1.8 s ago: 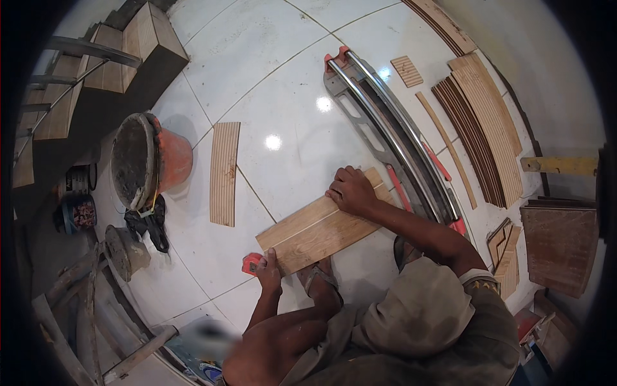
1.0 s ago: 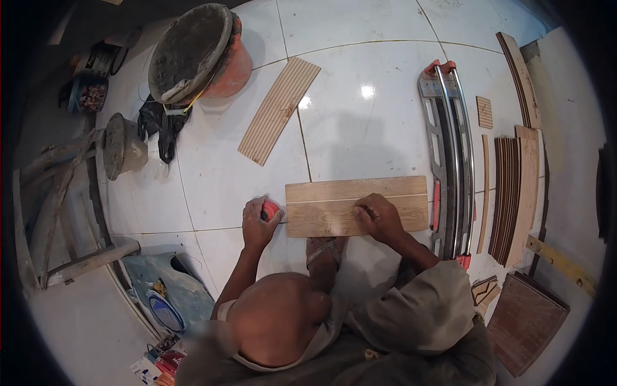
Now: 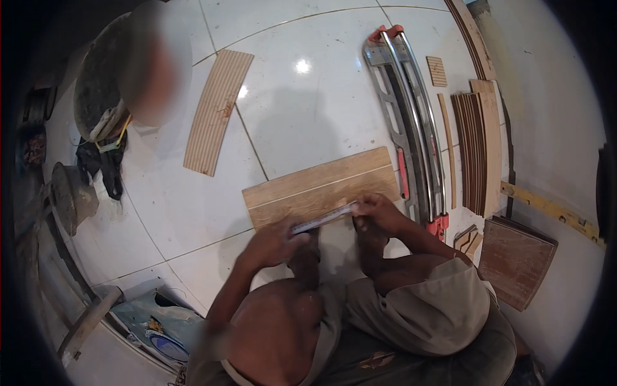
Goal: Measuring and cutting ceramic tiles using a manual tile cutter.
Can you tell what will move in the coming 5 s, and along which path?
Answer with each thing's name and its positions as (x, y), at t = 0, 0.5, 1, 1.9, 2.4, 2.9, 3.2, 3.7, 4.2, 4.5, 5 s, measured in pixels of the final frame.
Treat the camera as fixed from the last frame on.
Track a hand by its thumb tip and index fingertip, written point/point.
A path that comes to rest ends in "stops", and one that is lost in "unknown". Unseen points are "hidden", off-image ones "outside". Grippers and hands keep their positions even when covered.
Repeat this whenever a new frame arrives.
red tape measure: (287, 234) (237, 265) (236, 261) (234, 259) stops
dark marker pen: (374, 203) (391, 206) (392, 209) (395, 214) (391, 220) stops
left hand: (304, 241)/(295, 225) (252, 242)/(251, 248) stops
right hand: (354, 209)/(361, 211) (383, 205)/(386, 196) (388, 209)/(383, 197) (390, 211)/(387, 201) (385, 216)/(383, 208) stops

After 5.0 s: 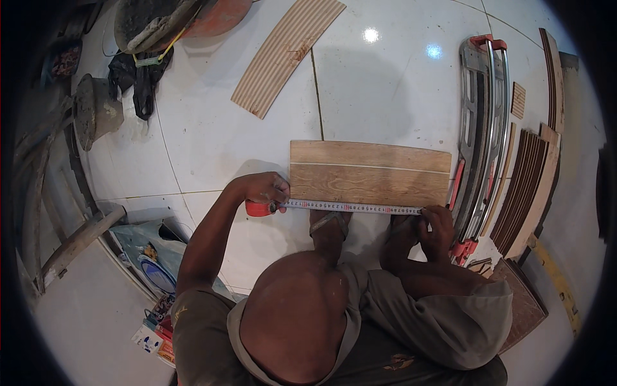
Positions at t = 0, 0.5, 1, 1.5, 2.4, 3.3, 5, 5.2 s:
red tape measure: (258, 207) (259, 208) (258, 207) (256, 209) (253, 207) (252, 192) (262, 163) (261, 164)
dark marker pen: (428, 226) (428, 225) (428, 226) (427, 225) (422, 225) hidden (430, 171) (429, 172)
left hand: (285, 201)/(283, 206) (285, 201)/(283, 206) (284, 200)/(281, 206) (284, 201)/(282, 206) (280, 200)/(277, 203) (275, 177)/(274, 183) (279, 141)/(277, 142) (277, 141)/(276, 142)
right hand: (424, 220)/(426, 213) (424, 220)/(425, 213) (423, 220)/(425, 213) (422, 218)/(424, 211) (419, 220)/(421, 213) (427, 189)/(428, 182) (429, 164)/(431, 157) (428, 165)/(430, 157)

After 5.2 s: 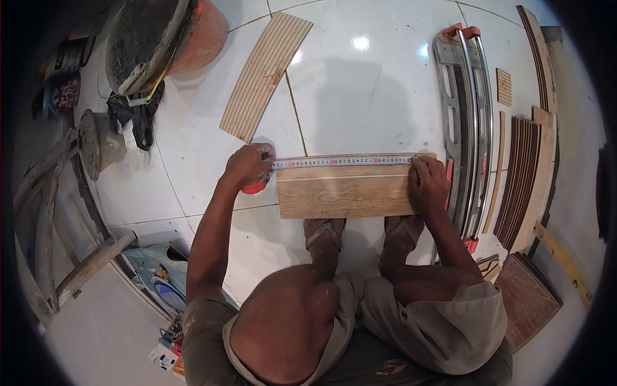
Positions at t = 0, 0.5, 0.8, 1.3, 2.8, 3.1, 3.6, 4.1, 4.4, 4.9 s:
wood-look ceramic tile: (349, 187) (349, 187) (349, 187) (349, 187) (349, 187) (353, 181) (358, 178) (347, 154) (348, 131) (373, 96)
red tape measure: (255, 184) (254, 184) (255, 183) (255, 183) (248, 176) (271, 133) (280, 131) stops
left hand: (267, 162)/(266, 162) (269, 162)/(267, 161) (269, 163)/(268, 162) (268, 161)/(268, 161) (257, 147)/(261, 147) (275, 123)/(274, 115) (282, 181)/(283, 177) (274, 143)/(278, 135) (266, 125)/(269, 120) (329, 95)/(329, 97)
right hand: (415, 169)/(416, 160) (416, 169)/(416, 160) (420, 170)/(417, 160) (415, 176)/(413, 166) (434, 203)/(443, 191) (425, 200)/(427, 195) (439, 196)/(435, 191) (431, 189)/(428, 181) (440, 170)/(437, 163) (475, 170)/(467, 161)

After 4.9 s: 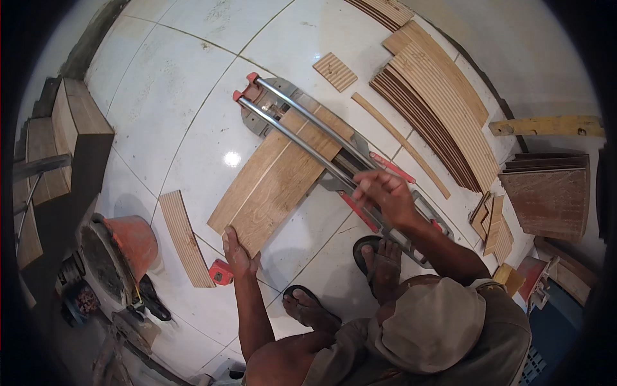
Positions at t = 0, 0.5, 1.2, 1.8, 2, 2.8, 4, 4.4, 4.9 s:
tile cutter's red sliding carriage with handle: (426, 241) (426, 241) (426, 241) (426, 241) (426, 241) (426, 241) (428, 239) (367, 181) (323, 138)
right hand: (363, 184)/(355, 180) (349, 139)/(349, 125) (346, 141)/(345, 127) (345, 139)/(344, 127) (345, 139)/(344, 127) (344, 138)/(344, 127) (473, 267)/(462, 282) (437, 250)/(436, 241) (405, 214)/(400, 212)

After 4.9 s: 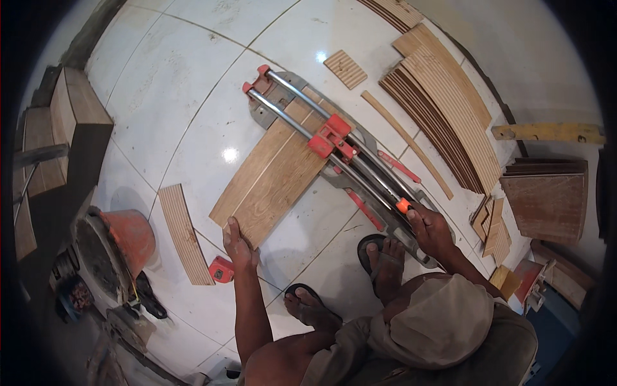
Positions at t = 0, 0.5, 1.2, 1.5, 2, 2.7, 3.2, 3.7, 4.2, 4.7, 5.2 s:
wood-look ceramic tile: (273, 173) (270, 174) (272, 173) (273, 170) (273, 172) (273, 175) (276, 169) (278, 207) (290, 225) (288, 226) (260, 218)
tile cutter's red sliding carriage with handle: (330, 136) (329, 137) (330, 137) (308, 121) (263, 90) (259, 93) (368, 162) (387, 186) stops
small wood-look tile offcut: hidden hidden hidden hidden hidden hidden hidden (322, 118) (365, 98) (367, 107) (367, 107)
left hand: (230, 219)/(233, 213) (236, 218)/(234, 212) (236, 216)/(236, 210) (236, 215)/(234, 209) (236, 211)/(236, 205) (238, 209)/(238, 204) (236, 210)/(239, 205) (236, 249)/(241, 242) (267, 269)/(271, 281) (211, 244)/(181, 249) (217, 247)/(189, 253)
right hand: (410, 213)/(405, 211) (411, 211)/(406, 207) (410, 211)/(411, 213) (396, 195)/(400, 198) (352, 151)/(361, 159) (356, 162)/(364, 150) (431, 245)/(443, 239) (339, 124)/(343, 102) (372, 120)/(385, 109) (313, 227)/(320, 228) (269, 219)/(273, 212)

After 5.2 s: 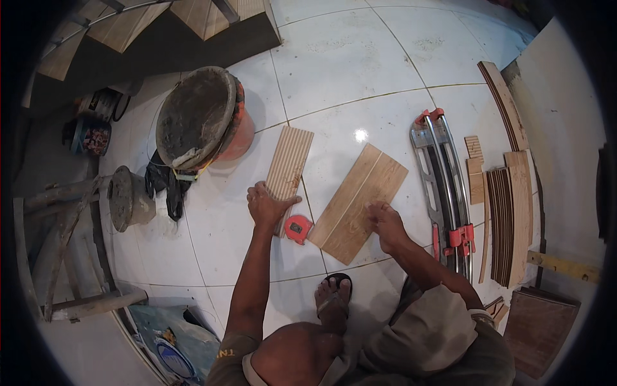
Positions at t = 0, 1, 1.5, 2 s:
wood-look ceramic tile: (359, 204) (344, 192) (334, 187) (321, 194)
red tape measure: (298, 229) (306, 236) (308, 239) (302, 239)
narrow tile strip with ribbed back: (288, 174) (297, 189) (299, 193) (293, 194)
left hand: (296, 200)/(264, 186) (311, 257)/(295, 225) (308, 251)/(299, 232) (307, 253)/(290, 231)
right hand: (368, 208)/(370, 206) (355, 188)/(370, 182) (342, 186)/(363, 175) (328, 193)/(329, 190)

